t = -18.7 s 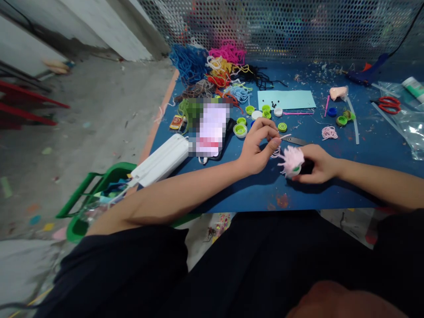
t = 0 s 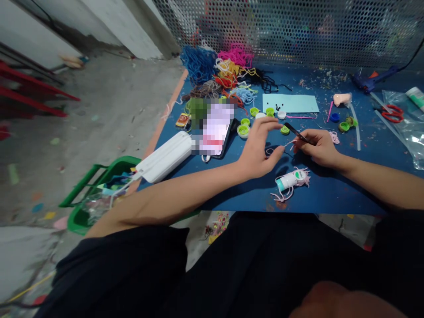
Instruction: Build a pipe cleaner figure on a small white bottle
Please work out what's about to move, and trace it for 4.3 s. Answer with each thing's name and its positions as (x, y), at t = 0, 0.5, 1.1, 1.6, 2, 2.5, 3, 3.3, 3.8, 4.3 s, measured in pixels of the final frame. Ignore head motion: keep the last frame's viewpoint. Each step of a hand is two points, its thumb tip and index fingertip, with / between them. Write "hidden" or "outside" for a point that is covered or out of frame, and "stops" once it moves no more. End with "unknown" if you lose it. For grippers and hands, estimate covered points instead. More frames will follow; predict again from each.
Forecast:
long pale pink yarn strand: (281, 148) (289, 143) (283, 140) (272, 151) (271, 151) (291, 143) (290, 139) (293, 142) (293, 142) (281, 132)
left hand: (285, 147)/(281, 127) (291, 147)/(291, 143) (276, 138)/(276, 139) (223, 127)/(227, 121) (228, 123)/(230, 119) (289, 143)/(288, 147) (287, 140)/(284, 143) (294, 145)/(295, 150) (292, 143)/(289, 150) (289, 128)/(280, 138)
right hand: (291, 145)/(294, 147) (287, 147)/(291, 150) (289, 142)/(293, 148) (287, 145)/(292, 150) (288, 144)/(292, 150) (290, 142)/(294, 148) (289, 142)/(295, 146) (290, 142)/(296, 146) (291, 140)/(299, 143) (300, 137)/(303, 140)

